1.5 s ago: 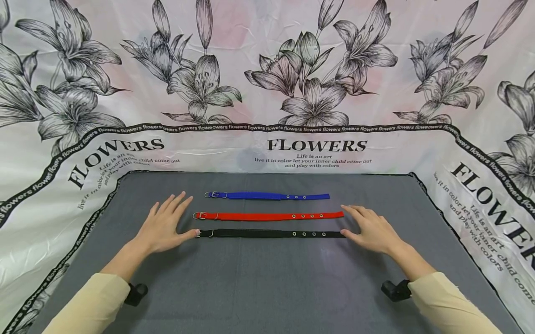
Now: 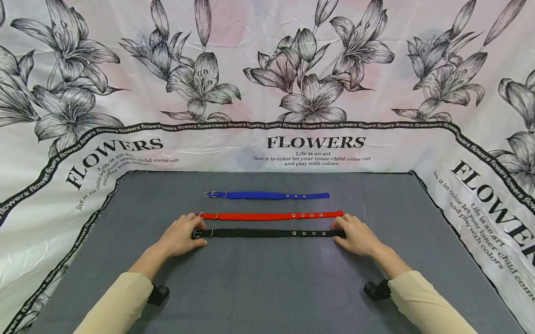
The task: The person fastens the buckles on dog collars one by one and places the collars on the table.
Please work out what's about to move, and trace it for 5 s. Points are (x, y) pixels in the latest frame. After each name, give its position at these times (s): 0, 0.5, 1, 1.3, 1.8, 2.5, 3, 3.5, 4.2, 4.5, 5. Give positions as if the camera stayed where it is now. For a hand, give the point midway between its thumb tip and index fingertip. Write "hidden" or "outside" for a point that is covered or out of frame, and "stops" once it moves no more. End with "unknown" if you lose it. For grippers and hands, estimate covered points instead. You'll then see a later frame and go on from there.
black dog collar: (266, 233) (267, 233) (267, 231) (268, 226) (268, 221) (268, 210) (270, 219) (272, 225) (271, 235) (270, 237) (269, 241)
left hand: (211, 236) (210, 234) (210, 231) (210, 226) (208, 221) (209, 210) (213, 201) (216, 196) (222, 190) (224, 188) (230, 185)
right hand: (336, 234) (337, 233) (338, 226) (340, 222) (341, 219) (340, 205) (338, 199) (338, 193) (329, 187) (322, 186) (313, 187)

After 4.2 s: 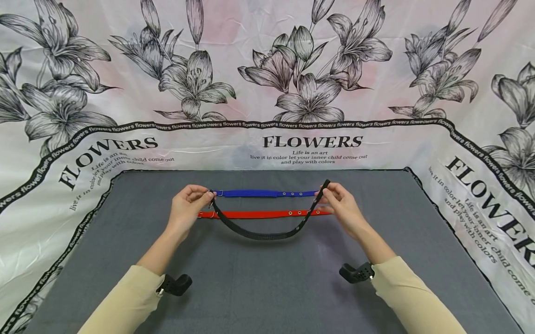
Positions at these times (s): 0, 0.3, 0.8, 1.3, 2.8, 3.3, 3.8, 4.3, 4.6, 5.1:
black dog collar: (266, 237) (265, 239) (263, 242) (265, 243) (273, 251) stops
left hand: (216, 191) (218, 189) (225, 186) (231, 188) (263, 195) (269, 201) (272, 203) (268, 200) (268, 201) (271, 204)
right hand: (324, 188) (318, 187) (309, 188) (302, 191) (279, 206) (276, 207) stops

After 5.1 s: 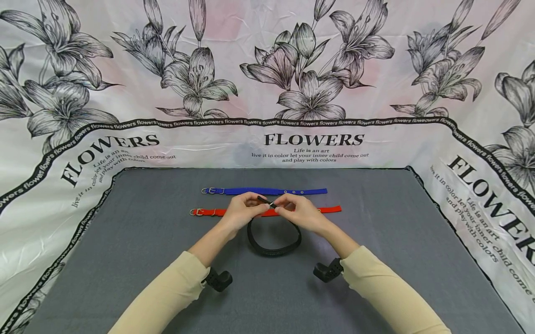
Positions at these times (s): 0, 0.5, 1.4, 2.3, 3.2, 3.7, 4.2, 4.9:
black dog collar: (275, 252) (276, 253) (276, 254) (276, 256) (276, 256) (272, 257) (270, 256) (268, 261)

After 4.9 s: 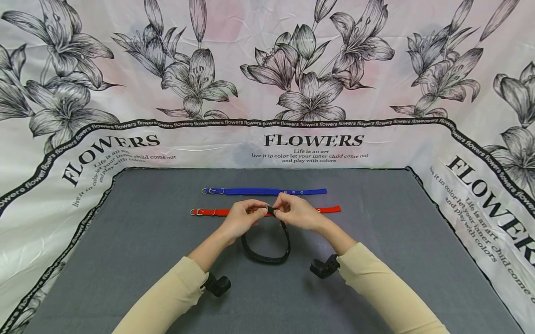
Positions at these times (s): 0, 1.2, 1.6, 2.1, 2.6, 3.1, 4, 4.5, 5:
left hand: (272, 207) (268, 207) (265, 204) (262, 202) (266, 205) (270, 208) (259, 200) stops

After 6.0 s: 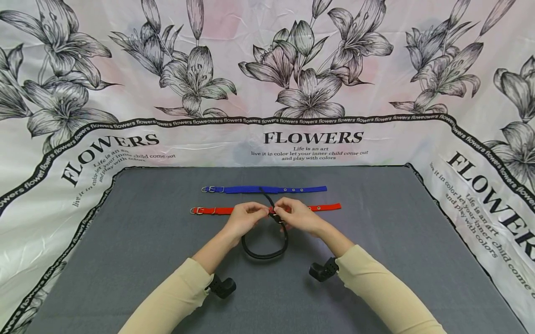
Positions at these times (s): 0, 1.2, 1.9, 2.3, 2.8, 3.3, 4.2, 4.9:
left hand: (273, 209) (274, 212) (275, 212) (274, 211) (270, 210) (267, 206) (262, 201) (269, 207)

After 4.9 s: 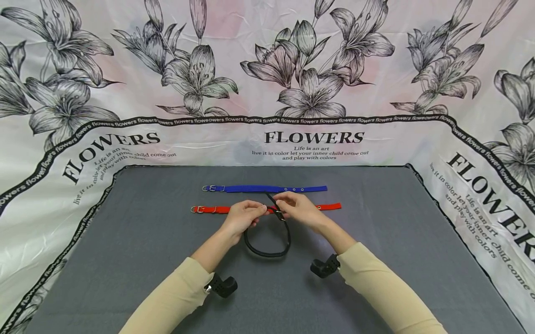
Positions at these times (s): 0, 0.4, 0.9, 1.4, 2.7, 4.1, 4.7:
black dog collar: (266, 254) (267, 259) (261, 259) (256, 260) (261, 263) (265, 261) (267, 260)
right hand: (278, 200) (277, 200) (278, 204) (280, 210) stops

